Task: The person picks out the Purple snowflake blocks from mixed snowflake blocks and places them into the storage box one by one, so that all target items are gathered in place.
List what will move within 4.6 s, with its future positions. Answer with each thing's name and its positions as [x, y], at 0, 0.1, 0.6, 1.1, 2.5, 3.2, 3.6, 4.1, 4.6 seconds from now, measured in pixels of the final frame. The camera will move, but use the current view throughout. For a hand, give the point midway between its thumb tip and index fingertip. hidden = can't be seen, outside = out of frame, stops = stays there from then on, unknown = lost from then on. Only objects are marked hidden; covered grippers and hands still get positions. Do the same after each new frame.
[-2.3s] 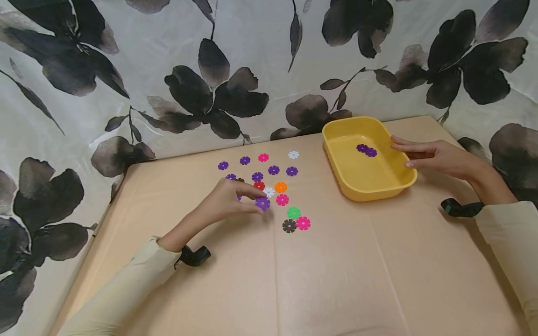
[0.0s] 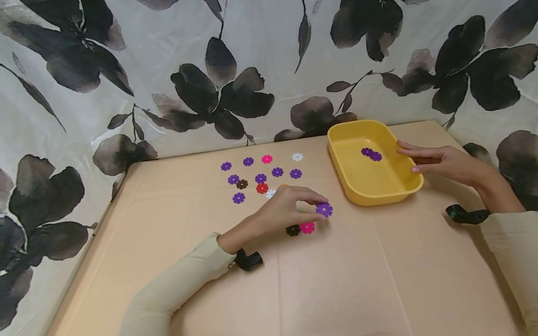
purple snowflake block: [324, 209] [326, 208] [335, 204] [342, 200] [368, 184] [380, 176] [382, 174] [384, 169] [384, 166]
left hand: [325, 213] [327, 212] [338, 207] [344, 203] [372, 186] [384, 178] [388, 177] [387, 172] [387, 169]

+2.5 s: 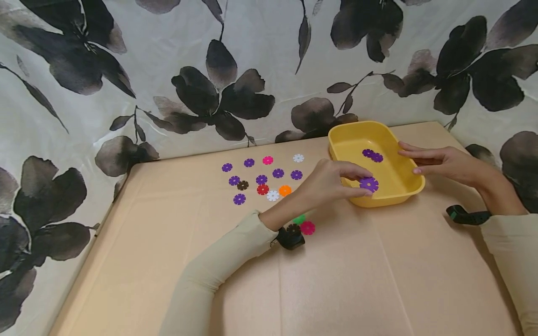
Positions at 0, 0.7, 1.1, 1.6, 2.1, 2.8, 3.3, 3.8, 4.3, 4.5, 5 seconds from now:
purple snowflake block: [369, 185] [381, 177] [383, 175] [385, 170] [385, 167] [377, 156] [375, 151] [377, 147] [375, 152] [375, 153] [382, 158]
left hand: [373, 187] [384, 180] [388, 178] [388, 173] [388, 170] [381, 159] [379, 154] [380, 148] [377, 155] [377, 155] [386, 160]

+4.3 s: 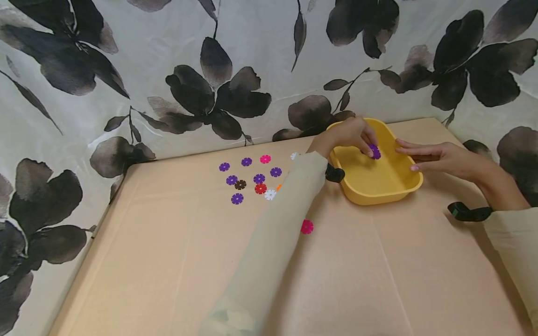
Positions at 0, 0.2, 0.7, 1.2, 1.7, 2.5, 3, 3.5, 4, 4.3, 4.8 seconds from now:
purple snowflake block: [373, 149] [373, 150] [380, 155] [377, 159] [370, 161] stops
left hand: [375, 152] [375, 152] [384, 157] [380, 160] [375, 162] [348, 142] [285, 169] [232, 193] [225, 205] [230, 204] [233, 201]

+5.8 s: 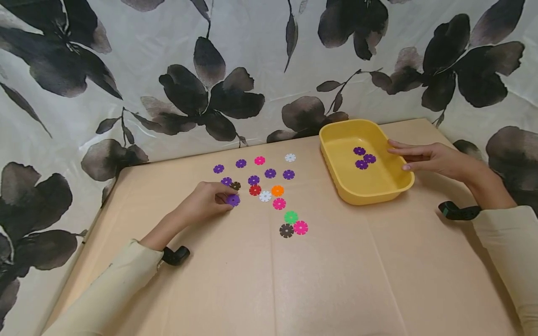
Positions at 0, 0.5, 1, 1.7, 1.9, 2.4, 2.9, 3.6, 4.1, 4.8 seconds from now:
purple snowflake block: [233, 200] [234, 200] [232, 197] [238, 191] [241, 191] [250, 190] [256, 191] [270, 187] [296, 189] [320, 182]
left hand: [232, 203] [233, 204] [232, 199] [237, 195] [240, 193] [249, 191] [256, 192] [270, 189] [295, 191] [320, 183]

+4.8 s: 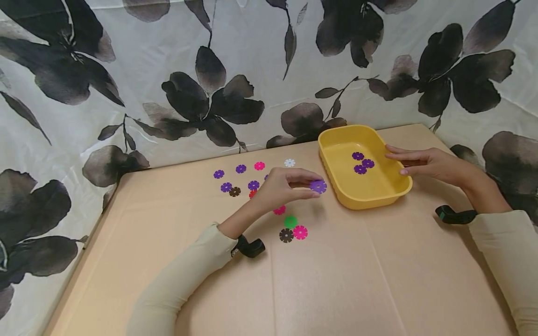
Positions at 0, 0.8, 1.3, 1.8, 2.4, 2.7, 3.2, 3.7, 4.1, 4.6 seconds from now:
purple snowflake block: [319, 187] [342, 176] [351, 171] [355, 169] [357, 160] [358, 166] [361, 164] [362, 154] [373, 156] [374, 159]
left hand: [319, 187] [343, 177] [353, 172] [356, 170] [360, 160] [360, 167] [364, 163] [365, 154] [376, 156] [377, 161]

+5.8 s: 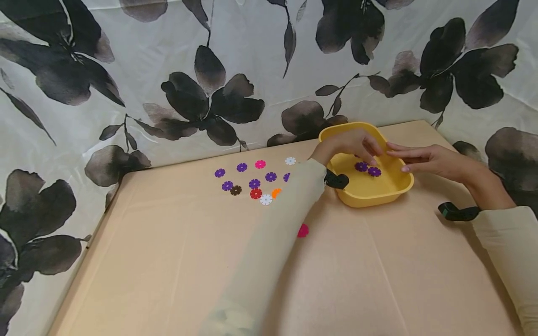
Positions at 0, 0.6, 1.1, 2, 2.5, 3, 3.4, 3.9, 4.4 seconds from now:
purple snowflake block: [227, 186] [227, 186] [227, 186] [227, 186] [226, 185] [223, 182] [223, 181] [234, 180] [244, 179]
left hand: [380, 159] [340, 170] [283, 178] [221, 186] [225, 187] [222, 185] [223, 182] [234, 182] [244, 179]

